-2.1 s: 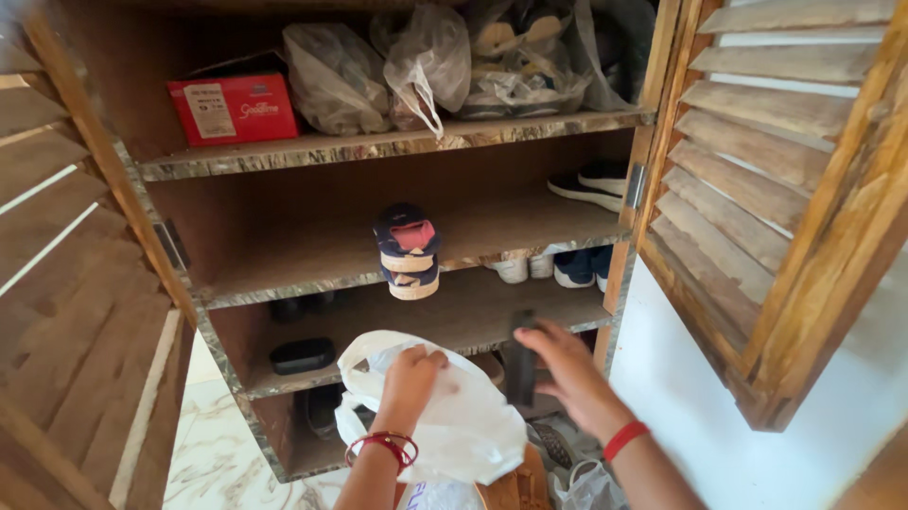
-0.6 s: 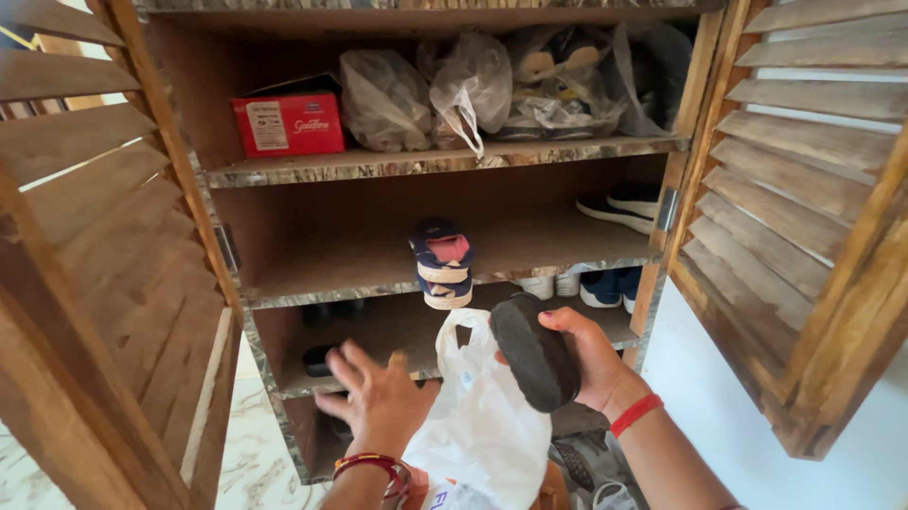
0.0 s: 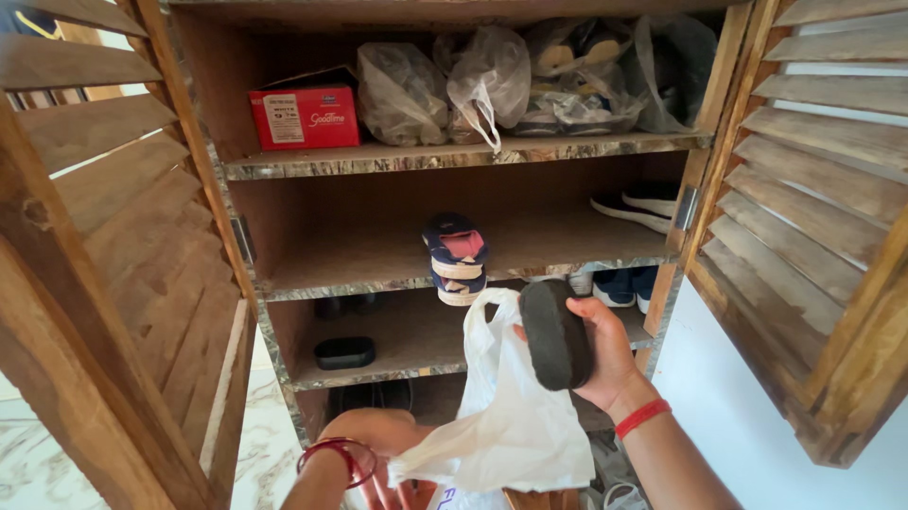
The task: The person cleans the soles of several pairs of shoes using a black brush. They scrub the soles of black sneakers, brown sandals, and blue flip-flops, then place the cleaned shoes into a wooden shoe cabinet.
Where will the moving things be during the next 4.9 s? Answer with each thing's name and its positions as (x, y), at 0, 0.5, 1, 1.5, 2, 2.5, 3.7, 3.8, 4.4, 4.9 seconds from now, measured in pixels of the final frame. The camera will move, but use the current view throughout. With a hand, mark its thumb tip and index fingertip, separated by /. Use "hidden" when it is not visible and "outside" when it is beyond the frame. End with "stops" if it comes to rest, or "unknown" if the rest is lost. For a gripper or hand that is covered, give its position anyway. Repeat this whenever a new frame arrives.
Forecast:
black shoe brush: (555, 334) (550, 361) (517, 301) (529, 266) (511, 254) stops
white plastic bag: (504, 418) (458, 415) (435, 364) (450, 355) (464, 352) (446, 357) (423, 388) (426, 393) (416, 405) (403, 349)
pair of navy shoes with pink insoles: (455, 256) (455, 256) (455, 256) (455, 256) (455, 256) (452, 256) (514, 358) (516, 363) (511, 388) (514, 380)
left hand: (449, 444)/(429, 475) (393, 363)/(392, 343) (429, 308)/(416, 302) (454, 295)/(436, 290) (452, 306)/(437, 285) (447, 300)/(432, 279) (400, 307)/(394, 303) (402, 309)/(401, 307) (420, 308)/(422, 311) (449, 306)/(456, 329)
right hand: (574, 302)/(531, 297) (554, 329)/(538, 344) (542, 298)/(543, 293) (526, 274)/(557, 263) (506, 263)/(541, 256) (474, 243)/(452, 274) (591, 340)/(565, 364) (592, 345)/(570, 375) (582, 361)/(561, 387) (582, 359)/(539, 392)

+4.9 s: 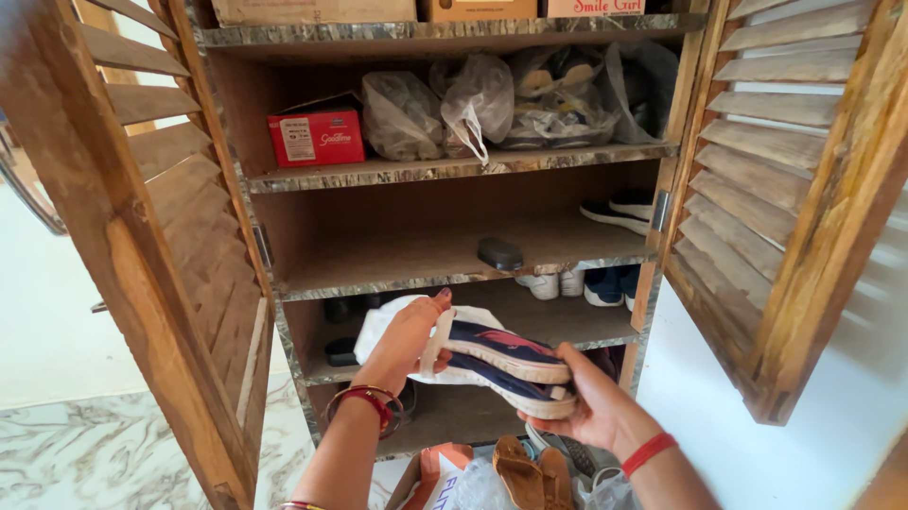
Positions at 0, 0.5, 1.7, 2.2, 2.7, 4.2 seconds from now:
white plastic bag: (404, 333) (430, 327) (451, 321) (502, 267) (503, 241) (567, 230)
pair of navy shoes with pink insoles: (504, 363) (501, 380) (529, 350) (544, 305) (542, 287) (597, 246)
left hand: (443, 294)/(451, 317) (501, 316)/(497, 349) (515, 337)/(501, 318) (532, 295)/(484, 298) (516, 284)/(484, 275) (562, 271)/(548, 244)
right hand: (563, 342)/(526, 374) (512, 348)/(485, 368) (548, 339)/(547, 339) (577, 302)/(577, 304) (596, 280)/(641, 287) (598, 234)/(595, 241)

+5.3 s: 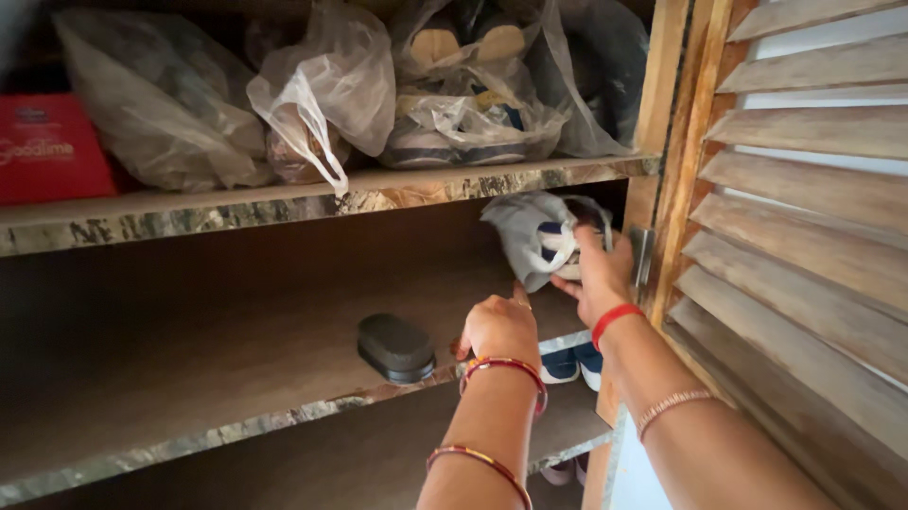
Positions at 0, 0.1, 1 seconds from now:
white plastic bag: (536, 234) (541, 226) (550, 217)
pair of navy shoes with pink insoles: (567, 244) (571, 229) (583, 215)

